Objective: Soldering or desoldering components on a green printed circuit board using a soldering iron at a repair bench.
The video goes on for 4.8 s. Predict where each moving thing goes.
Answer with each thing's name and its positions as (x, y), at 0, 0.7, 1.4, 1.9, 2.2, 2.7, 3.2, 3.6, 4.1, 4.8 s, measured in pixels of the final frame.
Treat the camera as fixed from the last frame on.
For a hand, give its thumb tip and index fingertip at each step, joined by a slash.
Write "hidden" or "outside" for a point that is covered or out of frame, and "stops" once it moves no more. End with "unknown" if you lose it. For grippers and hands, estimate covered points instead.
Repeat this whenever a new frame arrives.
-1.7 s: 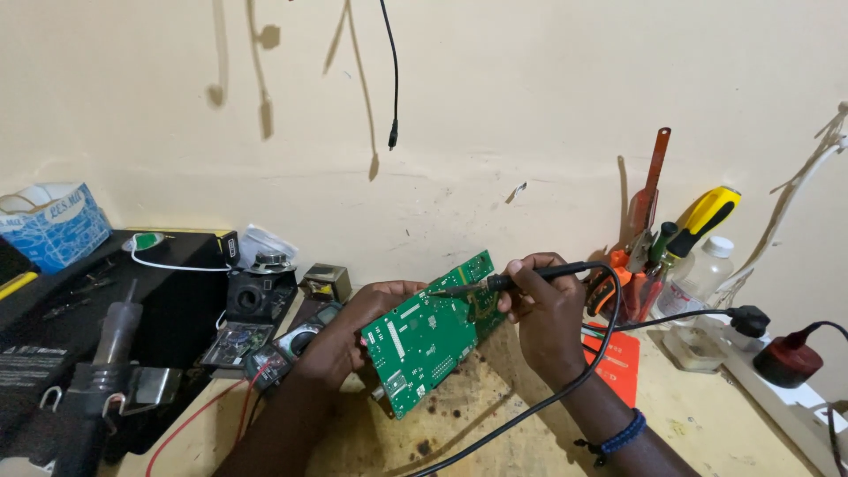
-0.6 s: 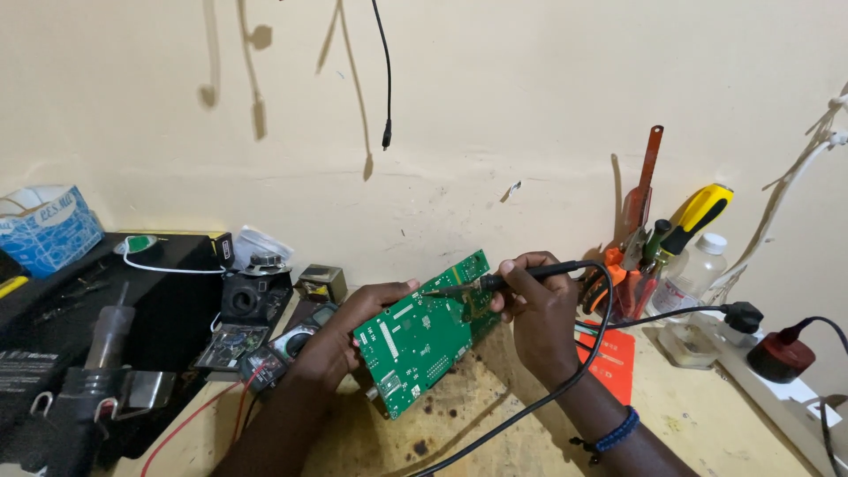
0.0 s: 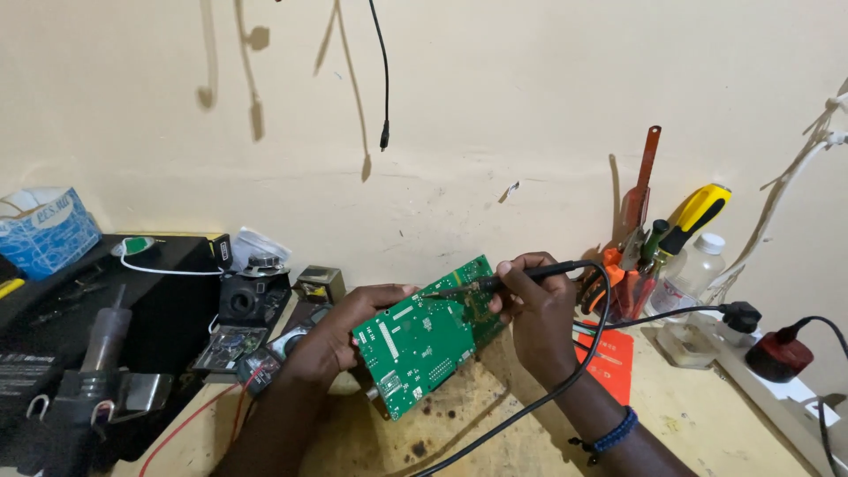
green circuit board: (429, 334) (432, 319) (437, 323) (437, 323) (440, 328) (442, 328) (443, 329) stops
black corded soldering iron: (494, 282) (503, 272) (503, 276) (502, 277) (498, 280) (508, 278) stops
left hand: (413, 290)/(421, 300) (372, 247)/(411, 277) (402, 297)/(418, 278) (398, 304)/(414, 276) (393, 302)/(416, 282) (393, 308)/(420, 282) (398, 309)/(423, 286) (401, 323)/(428, 288) stops
right hand: (503, 265)/(507, 273) (512, 256)/(513, 266) (513, 259)/(516, 269) (512, 260)/(513, 269) (508, 261)/(511, 270) (518, 260)/(519, 269) (516, 259)/(519, 269) (518, 261)/(522, 269) stops

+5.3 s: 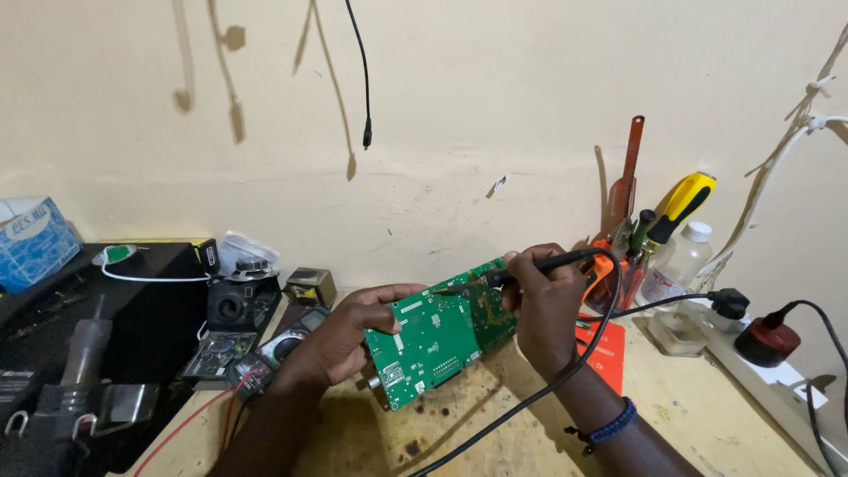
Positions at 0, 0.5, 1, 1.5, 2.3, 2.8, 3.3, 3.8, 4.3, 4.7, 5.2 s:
green circuit board: (441, 331) (442, 331) (443, 331) (433, 322) (434, 322) (434, 324) (435, 323) (435, 324) (436, 323) (436, 323) (427, 303)
left hand: (395, 327)/(423, 286) (397, 327)/(424, 287) (398, 328)/(427, 284) (390, 299)/(415, 274) (391, 320)/(414, 264) (390, 324)/(418, 279) (390, 322)/(408, 262) (389, 322)/(412, 277) (392, 322)/(415, 278) (391, 323)/(413, 275) (391, 318)/(409, 263)
right hand: (510, 254)/(513, 265) (513, 252)/(514, 263) (510, 251)/(514, 264) (510, 251)/(517, 259) (508, 251)/(513, 261) (508, 251)/(513, 262) (508, 252)/(514, 262) (507, 251)/(512, 262) (508, 251)/(511, 263) (509, 251)/(511, 262) (523, 243)/(529, 253)

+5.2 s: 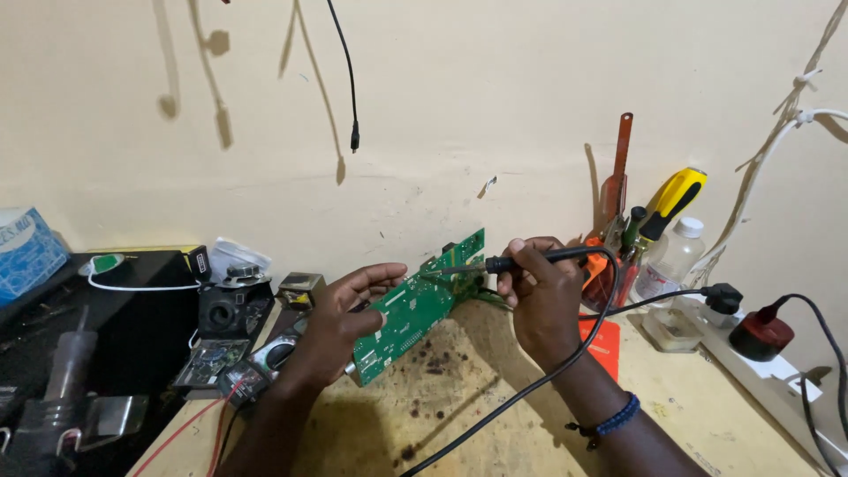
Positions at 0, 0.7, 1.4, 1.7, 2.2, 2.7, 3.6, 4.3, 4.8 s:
left hand: (382, 322)/(399, 266) (383, 314)/(409, 277) (394, 289)/(408, 275) (393, 289)/(407, 274) (394, 287)/(408, 274) (396, 283)/(407, 273) (414, 272)/(406, 290) (411, 267)/(398, 281) (417, 271)/(394, 279)
right hand: (514, 242)/(520, 253) (512, 247)/(516, 253) (502, 253)/(507, 257) stops

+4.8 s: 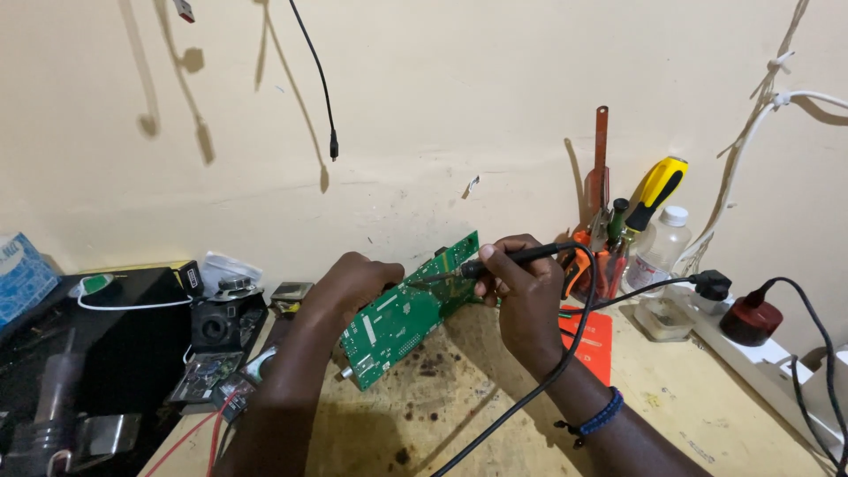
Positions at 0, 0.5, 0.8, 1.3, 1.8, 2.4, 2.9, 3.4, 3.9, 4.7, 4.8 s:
green circuit board: (411, 310) (413, 310) (412, 309) (412, 309) (412, 308) (415, 308) (415, 308) (416, 309) (420, 307) (430, 318) (433, 321)
black corded soldering iron: (477, 268) (482, 268) (482, 267) (481, 267) (481, 268) (481, 269) (482, 266) (459, 242) (448, 248) stops
left hand: (405, 275)/(384, 284) (405, 278)/(387, 296) (401, 269)/(399, 288) (404, 272)/(393, 283) (407, 273)/(397, 284) (392, 266)/(393, 285) (383, 260)/(388, 276) (390, 257)/(398, 265) (394, 260)/(403, 267) (401, 259)/(411, 267) (405, 266)/(417, 273)
right hand: (485, 248)/(490, 258) (486, 246)/(493, 256) (488, 244)/(494, 256) (487, 246)/(492, 255) (487, 246)/(492, 255) (488, 247)/(490, 256) (492, 245)/(495, 254) (463, 258)/(463, 236) (451, 268)/(437, 249) (450, 281)/(437, 246) (448, 285)/(435, 249)

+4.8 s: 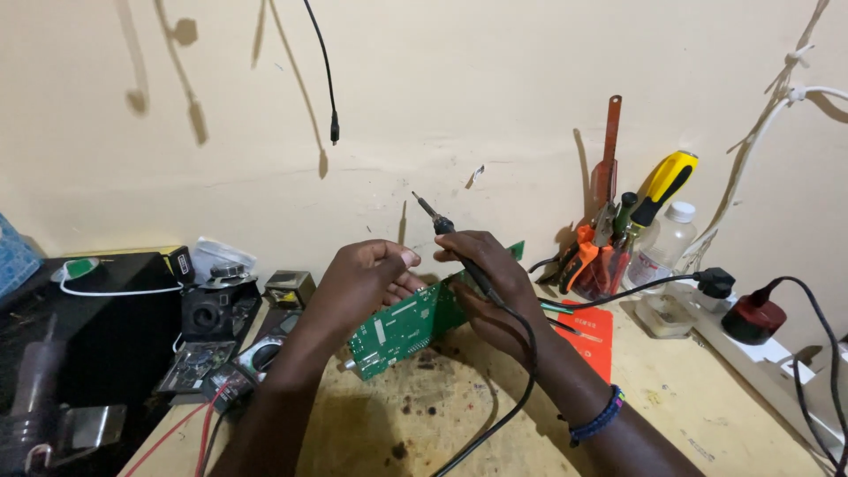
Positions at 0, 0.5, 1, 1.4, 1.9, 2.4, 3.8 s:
green circuit board: (432, 313) (431, 310) (408, 265) (397, 249) (407, 252) (408, 252) (413, 259)
black corded soldering iron: (449, 233) (451, 241) (495, 213) (487, 227) stops
left hand: (406, 255)/(418, 264) (404, 287)/(406, 318) (402, 252)/(401, 271) (378, 242)/(377, 250) (386, 243)/(383, 248) (389, 244)/(383, 255) (355, 257)/(379, 246)
right hand: (451, 276)/(439, 239) (460, 278)/(442, 249) (481, 251)/(482, 222) (464, 258)/(485, 229) (455, 261)/(480, 229) (454, 263)/(479, 229) (461, 259)/(483, 229)

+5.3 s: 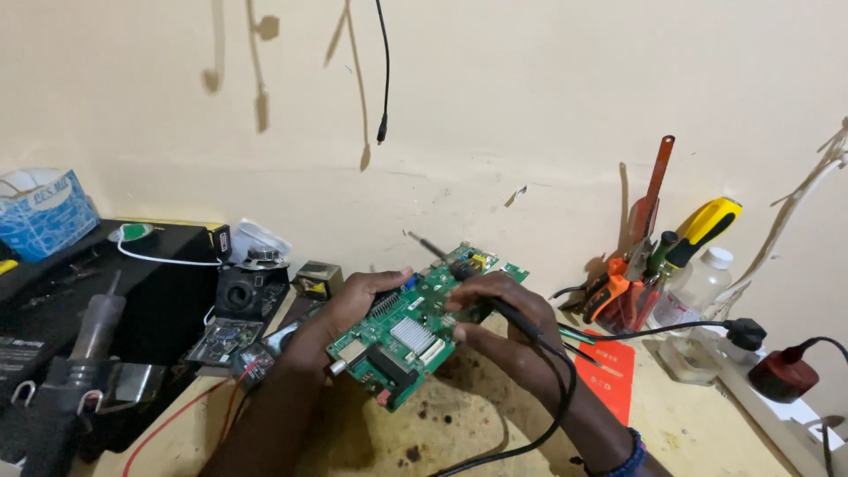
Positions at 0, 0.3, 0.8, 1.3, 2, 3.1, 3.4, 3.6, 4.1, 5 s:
green circuit board: (427, 313) (421, 316) (421, 316) (420, 319) (426, 305) (434, 281) (446, 275) (451, 271) (456, 281) (462, 302)
black corded soldering iron: (469, 276) (450, 294) (488, 261) (464, 262) (497, 248) (493, 249) (530, 242) (579, 237) (548, 237) (541, 243)
left hand: (410, 272)/(427, 285) (400, 274)/(413, 282) (395, 274)/(409, 276) (395, 283)/(401, 292) (396, 286)/(392, 302) (421, 284)/(420, 256) (422, 280)/(429, 267) (421, 275)/(432, 268) (429, 273)/(426, 242) (492, 319)/(487, 311)
right hand: (452, 327)/(453, 299) (436, 342)/(437, 317) (472, 290)/(472, 281) (440, 332)/(449, 277) (475, 309)/(473, 267) (494, 293)/(472, 263) (500, 282)/(502, 252) (521, 267)/(546, 241) (498, 277)/(530, 244) (497, 280)/(518, 257)

